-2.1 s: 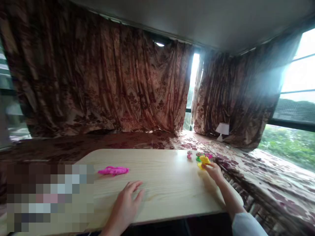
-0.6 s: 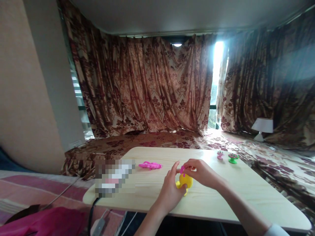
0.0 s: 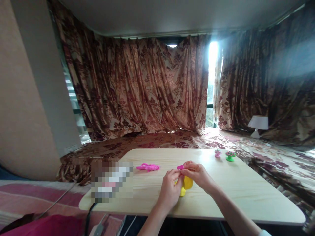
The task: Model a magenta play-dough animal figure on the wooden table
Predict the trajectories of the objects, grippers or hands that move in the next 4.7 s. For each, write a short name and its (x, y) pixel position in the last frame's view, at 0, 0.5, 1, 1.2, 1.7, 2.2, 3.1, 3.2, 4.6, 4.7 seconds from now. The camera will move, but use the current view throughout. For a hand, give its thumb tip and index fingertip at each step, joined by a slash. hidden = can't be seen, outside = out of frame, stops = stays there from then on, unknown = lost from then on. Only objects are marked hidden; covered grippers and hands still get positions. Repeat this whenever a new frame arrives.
yellow play-dough figure with magenta topper: (186, 184) (187, 183) (187, 184) (183, 184) (181, 183) (181, 183) (180, 187) stops
left hand: (184, 175)/(188, 171) (185, 174)/(189, 170) (181, 177)/(185, 173) (177, 182)/(179, 176) (177, 189)/(175, 172) (178, 188)/(179, 182) (173, 176)/(175, 173) (177, 173)/(178, 170) (175, 167)/(177, 168) (176, 167)/(178, 168)
right hand: (182, 170)/(181, 173) (187, 170)/(184, 169) (192, 173)/(188, 170) (190, 182)/(186, 172) (183, 181)/(180, 173) (183, 176)/(181, 171) (181, 183)/(177, 177) (180, 183)/(177, 178) (179, 172)/(178, 170) (180, 172)/(179, 170)

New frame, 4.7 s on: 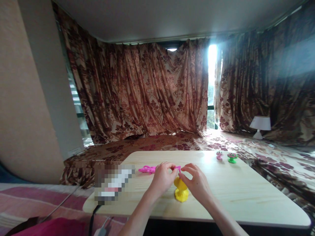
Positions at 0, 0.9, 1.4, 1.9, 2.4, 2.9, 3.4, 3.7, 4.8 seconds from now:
left hand: (177, 169)/(179, 170) (173, 174)/(175, 172) (179, 171)/(181, 171) (180, 176)/(183, 172) (181, 179)/(182, 177) (183, 184)/(182, 174) (183, 185)/(185, 175) (183, 185)/(185, 175) (182, 184)/(181, 174)

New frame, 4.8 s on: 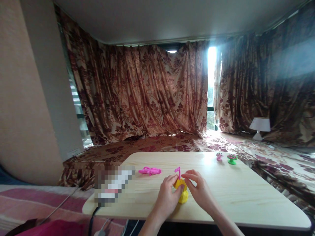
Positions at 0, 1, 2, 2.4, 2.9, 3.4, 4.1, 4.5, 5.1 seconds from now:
left hand: (182, 186)/(181, 176) (182, 187)/(180, 175) (179, 180)/(181, 175) (179, 179)/(182, 175) (179, 177)/(182, 177) (170, 184)/(172, 182) (178, 199)/(181, 196) stops
right hand: (186, 178)/(181, 178) (179, 174)/(176, 177) (181, 175)/(177, 175) (180, 174)/(179, 180) (185, 174)/(181, 174) (193, 183)/(188, 179) (184, 183)/(181, 180) (182, 181)/(180, 175) (183, 181)/(179, 178)

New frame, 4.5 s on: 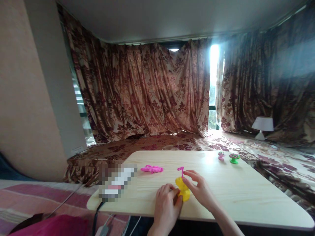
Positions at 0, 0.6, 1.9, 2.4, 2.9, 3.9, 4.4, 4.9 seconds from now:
yellow play-dough figure with magenta topper: (183, 188) (184, 188) (243, 163) (245, 165) (246, 167) (198, 166) (193, 161) (192, 161)
left hand: (179, 196)/(182, 194) (180, 197)/(182, 194) (177, 192)/(179, 189) (177, 191)/(179, 189) (178, 192)/(180, 189) (193, 153)/(197, 152) (187, 151)/(192, 152) (188, 152)/(189, 149)
right hand: (185, 178)/(182, 174) (185, 179)/(182, 176) (247, 165)/(248, 163) unknown

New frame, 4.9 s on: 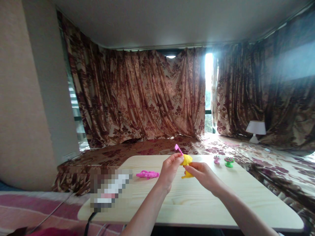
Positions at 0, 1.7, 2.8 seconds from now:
yellow play-dough figure with magenta topper: (187, 165) hidden (242, 172)
left hand: (182, 157)/(184, 153) (171, 189)/(170, 186) (171, 189)/(171, 188)

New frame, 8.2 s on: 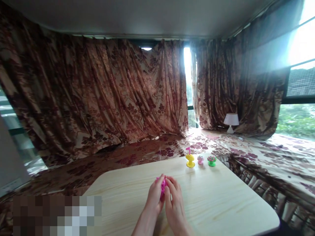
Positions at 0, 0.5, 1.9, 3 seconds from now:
left hand: (166, 175)/(165, 177) (161, 177)/(167, 185) (159, 177)/(169, 178) (158, 177)/(165, 181)
right hand: (168, 188)/(164, 179) (165, 194)/(164, 182) (159, 187)/(158, 183) (158, 189)/(156, 184)

